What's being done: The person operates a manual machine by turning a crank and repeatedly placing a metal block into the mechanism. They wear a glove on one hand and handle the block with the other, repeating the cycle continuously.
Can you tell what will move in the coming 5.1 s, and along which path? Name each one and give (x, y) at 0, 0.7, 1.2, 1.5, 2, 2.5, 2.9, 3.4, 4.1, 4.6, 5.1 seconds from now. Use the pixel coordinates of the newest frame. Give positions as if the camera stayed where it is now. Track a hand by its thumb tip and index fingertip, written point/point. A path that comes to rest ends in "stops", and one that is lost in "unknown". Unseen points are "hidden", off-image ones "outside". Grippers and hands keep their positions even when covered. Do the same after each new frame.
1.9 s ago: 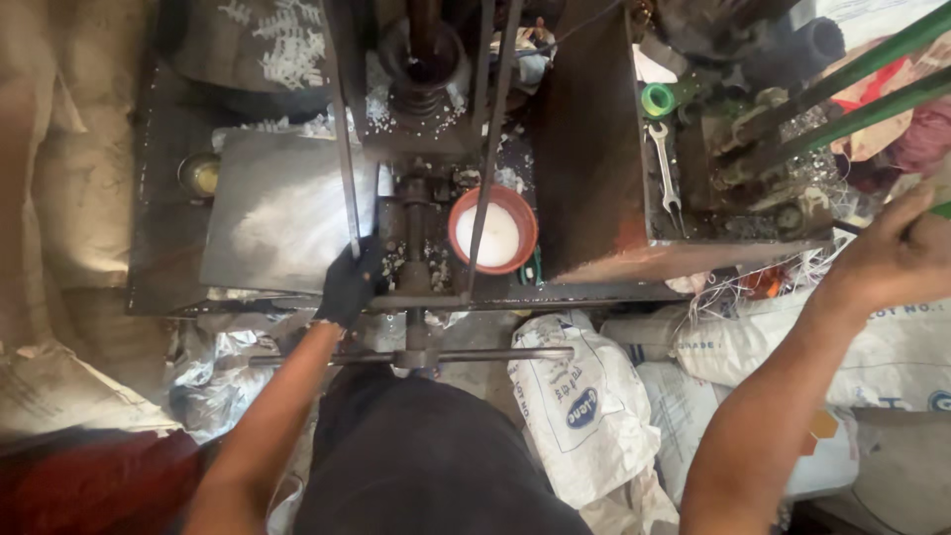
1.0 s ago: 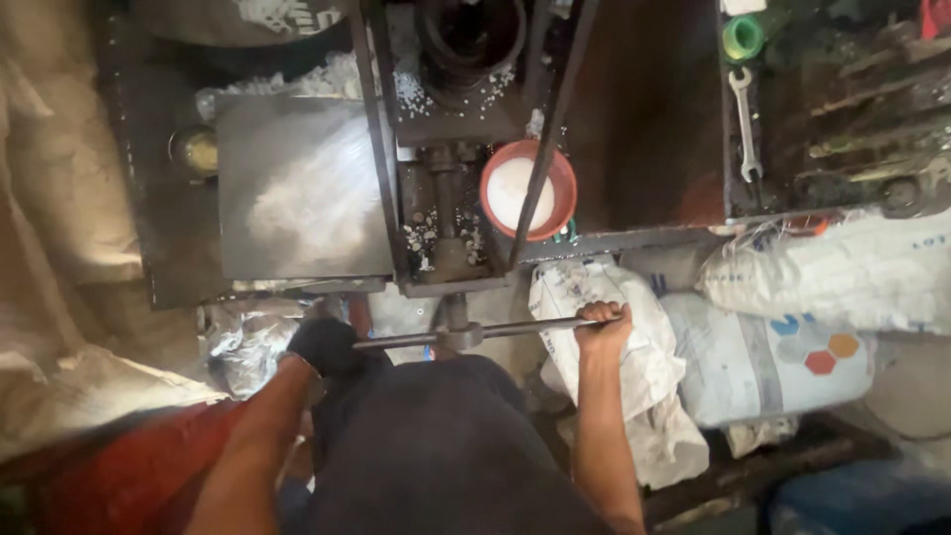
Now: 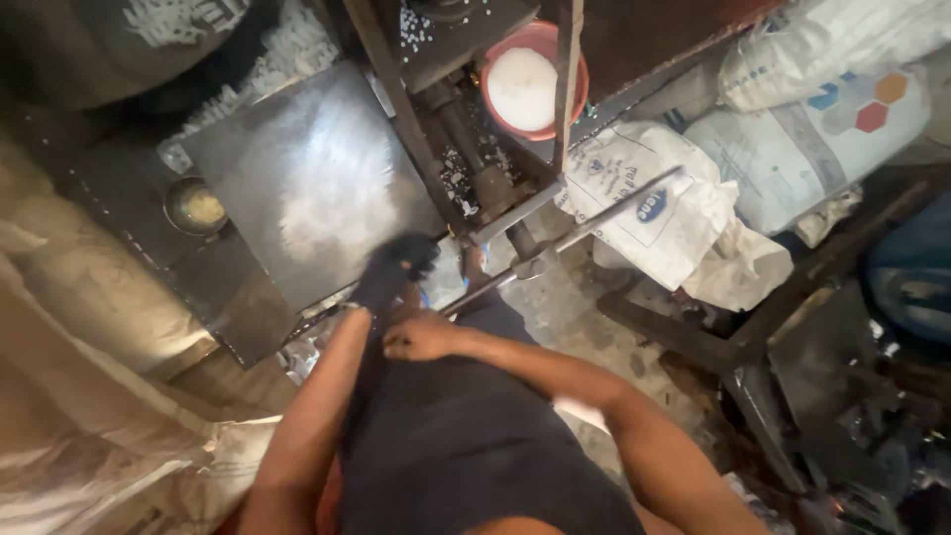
metal mold block: (382, 95) hidden hidden hidden (309, 212) (293, 208) (302, 207) (299, 218) (319, 221) (294, 221) (291, 221)
left hand: (413, 254)/(427, 245) (394, 182)/(377, 160) (373, 159)/(356, 140) (360, 161)/(327, 137) (329, 226)/(275, 216) (315, 221)/(259, 210) (324, 220)/(270, 213) (287, 298)/(294, 285) (366, 223)/(352, 206) (378, 133)/(375, 124) (315, 251)/(262, 206)
right hand: (386, 355)/(386, 345) (470, 90)/(475, 83) (446, 90)/(437, 76) (446, 87)/(444, 76) (431, 79)/(427, 57) (512, 64)/(514, 45) (487, 108)/(487, 102) (301, 259)/(322, 180) (416, 237)/(411, 225) (471, 178)/(472, 168) (452, 182)/(454, 175)

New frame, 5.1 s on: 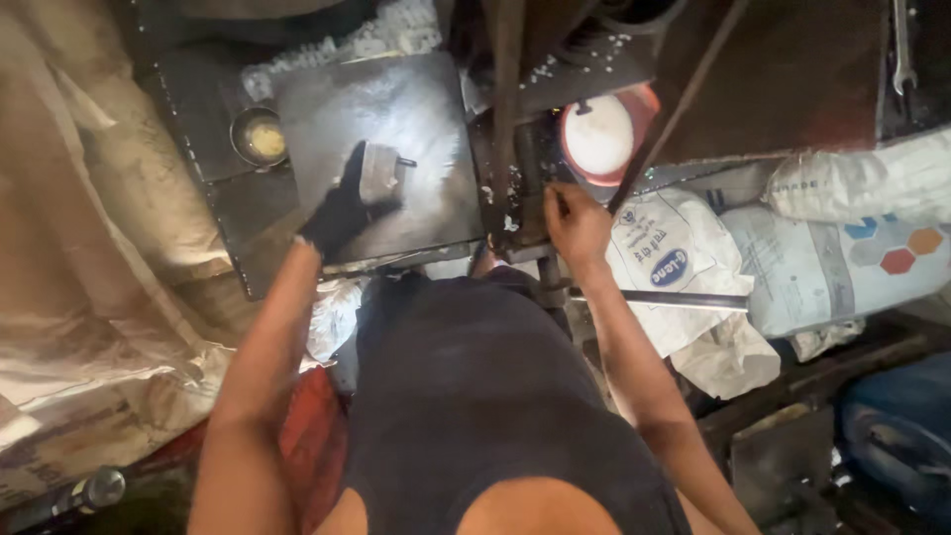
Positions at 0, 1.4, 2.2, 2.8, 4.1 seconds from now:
metal mold block: (380, 174) (432, 192) (388, 183) (368, 174) (381, 193)
left hand: (391, 209)/(355, 150) (432, 211)/(437, 161) (360, 155)/(359, 141) (325, 173)/(330, 159) (468, 202)/(452, 176)
right hand: (549, 189)/(552, 183) (559, 195)/(563, 186) (398, 190)/(399, 196) (448, 201)/(442, 201) (570, 204)/(567, 208)

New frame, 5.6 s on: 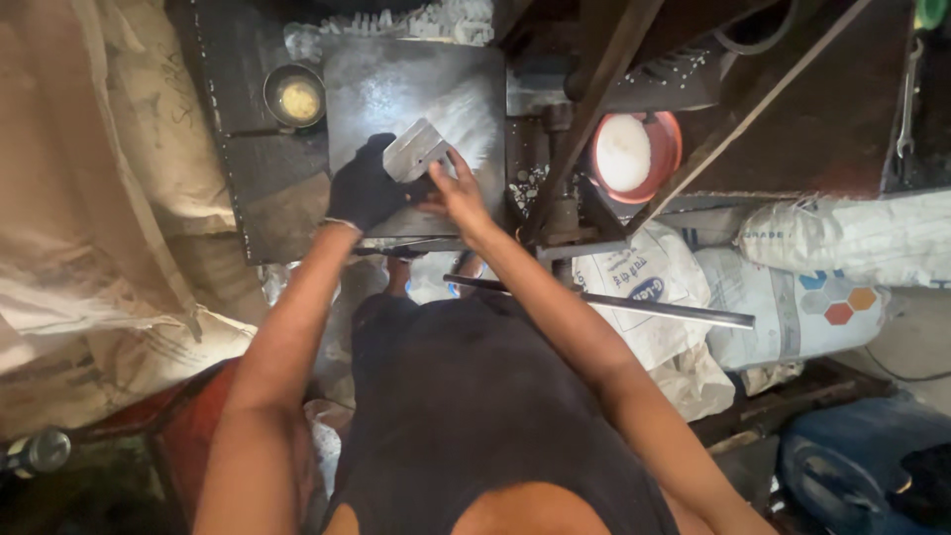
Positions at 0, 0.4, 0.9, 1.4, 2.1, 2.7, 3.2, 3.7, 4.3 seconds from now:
metal T-bar crank handle: (575, 299) (575, 299) (575, 299) (575, 299) (545, 293) (576, 291) (604, 299) (688, 333) (688, 333)
metal mold block: (415, 152) (453, 127) (531, 83) (543, 90) (527, 95) stops
left hand: (423, 183)/(392, 140) (455, 167)/(437, 120) (538, 109)/(511, 65) (558, 103)/(543, 70) (451, 232)/(458, 214) (464, 311)/(460, 304) (480, 296)/(493, 264) (585, 199)/(598, 187) (584, 193)/(593, 195)
right hand: (432, 169)/(445, 150) (594, 206)/(595, 201) (602, 192)/(604, 194) (598, 186)/(596, 203) (572, 273)/(567, 271) (743, 258)/(710, 252) (738, 255)/(699, 260) outside outside

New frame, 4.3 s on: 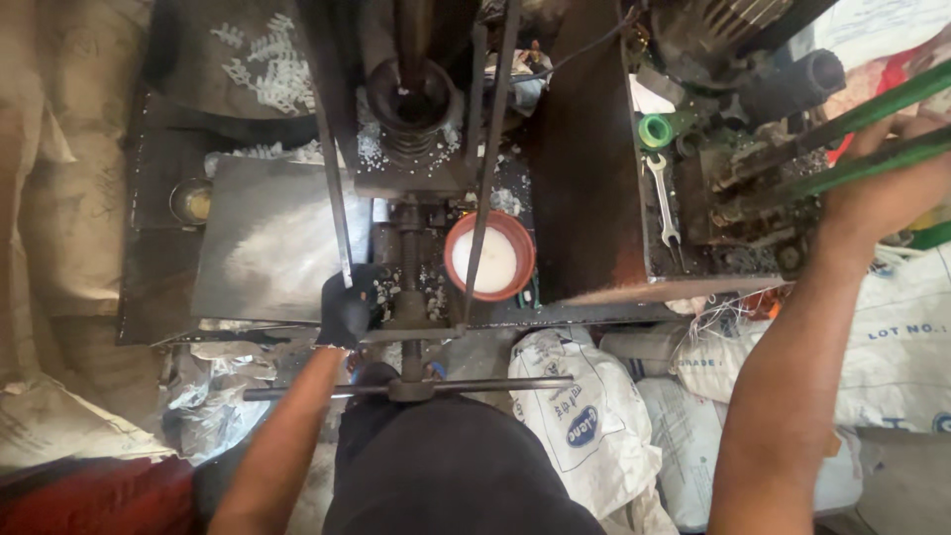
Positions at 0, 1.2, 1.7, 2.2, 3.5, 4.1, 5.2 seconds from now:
metal mold block: (385, 210) (385, 210) (385, 210) (385, 210) (385, 210) hidden (264, 235)
green machine lever: (877, 162) (856, 197) (817, 183) (817, 183) hidden hidden hidden
left hand: (368, 272)/(382, 276) (376, 280)/(386, 282) (365, 277)/(369, 285) (312, 407)/(297, 401) (286, 300)/(301, 300) (365, 240)/(363, 224) (243, 258)/(223, 236)
right hand: (882, 131)/(883, 142) (913, 146)/(888, 155) (897, 252)/(883, 263) (865, 306)/(844, 315) (239, 374)/(255, 366) (437, 210)/(436, 213) (267, 287)/(284, 261)

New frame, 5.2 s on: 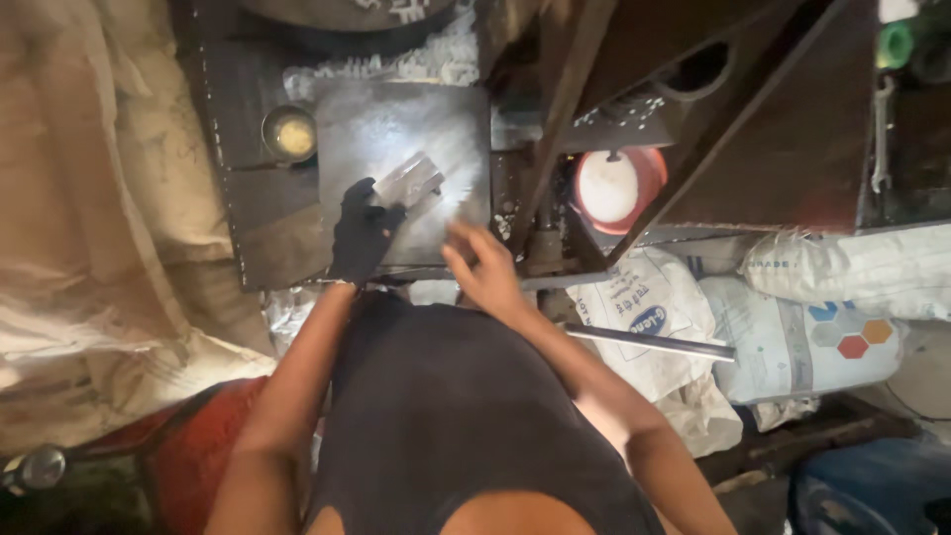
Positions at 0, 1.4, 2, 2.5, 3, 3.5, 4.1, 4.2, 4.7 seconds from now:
metal mold block: (410, 183) (406, 182) (399, 201) (420, 200) (455, 198) (406, 189) (401, 179) (393, 178) (394, 194)
left hand: (397, 211)/(368, 186) (518, 151)/(514, 138) (416, 235)/(393, 159) (437, 188)/(440, 169) (447, 223)/(461, 167) (393, 155)/(390, 138) (380, 158)/(386, 149) (373, 170)/(369, 160) (416, 219)/(376, 180)
right hand: (449, 252)/(460, 222) (576, 229)/(578, 222) (559, 226)/(562, 220) (565, 223)/(571, 216) (572, 227)/(576, 220) (432, 211)/(430, 209) (455, 222)/(449, 225) (459, 216)/(453, 219) (415, 166)/(384, 138)

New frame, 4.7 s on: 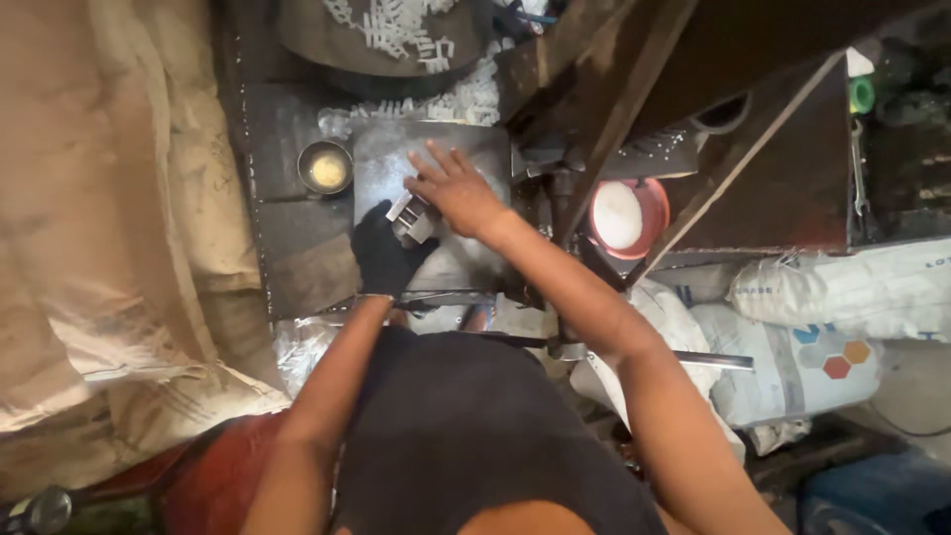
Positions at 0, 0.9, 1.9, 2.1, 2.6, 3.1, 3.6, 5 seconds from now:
metal mold block: (412, 218) (417, 221) (418, 209) (432, 210) (476, 179) (527, 154) (534, 151) (499, 161)
left hand: (434, 243)/(396, 205) (532, 194)/(523, 167) (393, 228)/(388, 212) (432, 233)/(415, 196) (477, 214)/(464, 169) (528, 171)/(512, 144) (552, 166)/(540, 146) (463, 360)/(446, 360)
right hand: (435, 192)/(407, 166) (599, 254)/(602, 250) (437, 242)/(468, 204) (439, 235)/(464, 205) (586, 258)/(589, 250) (597, 247)/(600, 241) (596, 245)/(600, 240) (754, 318)/(729, 307)

